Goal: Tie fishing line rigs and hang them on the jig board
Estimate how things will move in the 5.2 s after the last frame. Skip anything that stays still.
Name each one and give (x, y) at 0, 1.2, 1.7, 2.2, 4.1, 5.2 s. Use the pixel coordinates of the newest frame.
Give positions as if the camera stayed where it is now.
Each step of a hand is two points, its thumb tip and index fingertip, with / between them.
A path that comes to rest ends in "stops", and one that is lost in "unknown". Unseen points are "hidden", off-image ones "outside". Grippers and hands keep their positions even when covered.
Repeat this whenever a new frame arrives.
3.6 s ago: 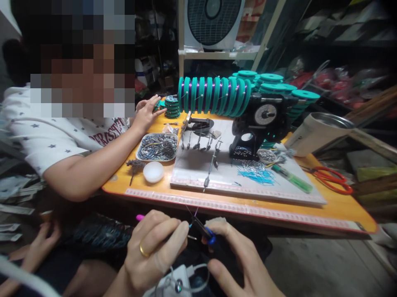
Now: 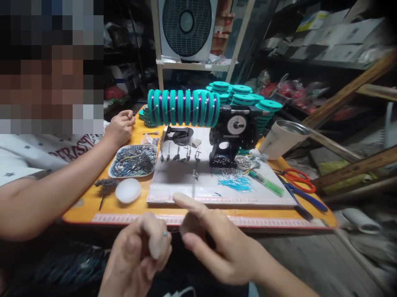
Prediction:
red-handled scissors: (296, 179) (296, 179) (288, 175) (260, 220) (290, 178) (291, 178)
pink-handled needle tool: hidden hidden hidden (166, 281) (161, 281) (155, 269)
fishing line rig with sinker: (196, 176) (182, 183) (177, 186) (172, 188) (191, 191) (193, 200)
left hand: (145, 229)/(154, 260) (162, 221)/(168, 235) unknown
right hand: (187, 248)/(169, 202) (200, 190)/(181, 173) (294, 176)/(290, 165) (256, 223)/(257, 194) (294, 180)/(288, 172) (181, 253)/(172, 243)

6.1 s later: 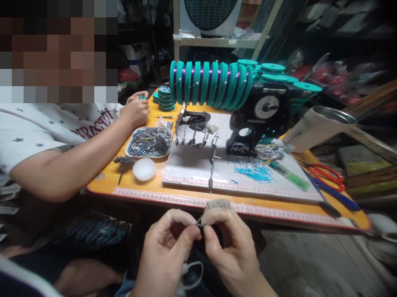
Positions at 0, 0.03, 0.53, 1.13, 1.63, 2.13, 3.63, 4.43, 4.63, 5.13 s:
pink-handled needle tool: (170, 227) (170, 227) (167, 218) (155, 188) (150, 187) stops
fishing line rig with sinker: (210, 183) (211, 183) (217, 177) (211, 163) (219, 159) stops
fishing line rig with sinker: hidden hidden hidden hidden hidden (213, 169) (208, 150) (216, 156) (210, 157) (207, 161)
small blue tube: hidden hidden hidden hidden hidden hidden hidden (250, 195) (236, 201) hidden
left hand: (201, 223)/(195, 232) (201, 223)/(195, 230) (177, 215)/(183, 209) (163, 195)/(173, 188) (226, 174)/(216, 148) (193, 233)/(200, 214) (217, 206)/(224, 204) (235, 205)/(231, 194) (230, 205)/(235, 201) (219, 205)/(213, 213)
right hand: (208, 226)/(205, 231) (208, 226)/(205, 230) (228, 201)/(224, 202) (208, 131)/(203, 128) (230, 105)/(219, 123) (215, 226)/(204, 234) (261, 173)/(258, 176) (257, 196)/(265, 178) (246, 207)/(247, 186) (241, 212)/(257, 187)

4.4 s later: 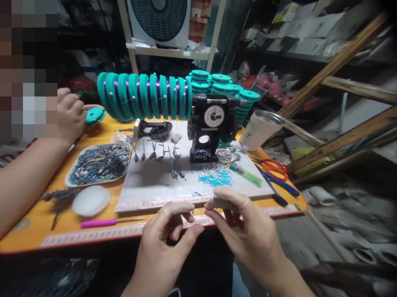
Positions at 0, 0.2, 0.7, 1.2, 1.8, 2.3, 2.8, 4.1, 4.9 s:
green lighter: (246, 175) (246, 175) (246, 175) (246, 175) (245, 173) (210, 266) (205, 265) (228, 254) (228, 260)
fishing line rig with sinker: (172, 172) (163, 176) (162, 180) (165, 181) (167, 173) (167, 177) (165, 177) (162, 177) (162, 176)
small blue tube: (204, 211) (192, 222) hidden hidden hidden (197, 247) (197, 250) (194, 248) (191, 248)
left hand: (195, 224)/(191, 212) (189, 225)/(192, 221) (175, 231)/(171, 241) (190, 243)/(189, 235) (177, 227)/(184, 225) (182, 250)/(195, 250) (181, 256)/(196, 251) (178, 252)/(187, 251) (177, 251)/(183, 246)
right hand: (213, 209)/(215, 192) (202, 225)/(197, 206) (197, 234)/(203, 207) (187, 234)/(197, 203) (250, 175)/(246, 161) (217, 232)/(202, 280) (213, 235)/(197, 280) (238, 228)/(214, 268) (246, 234)/(212, 266)

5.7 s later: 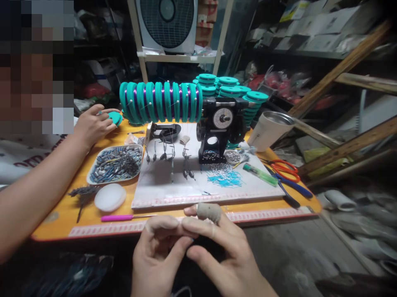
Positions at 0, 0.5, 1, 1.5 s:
left hand: (189, 235)/(172, 227) (186, 230)/(173, 225) (186, 227)/(175, 218) (186, 226)/(188, 229)
right hand: (187, 253)/(182, 228) (186, 237)/(180, 230) (192, 232)/(188, 229) (189, 222)/(188, 223)

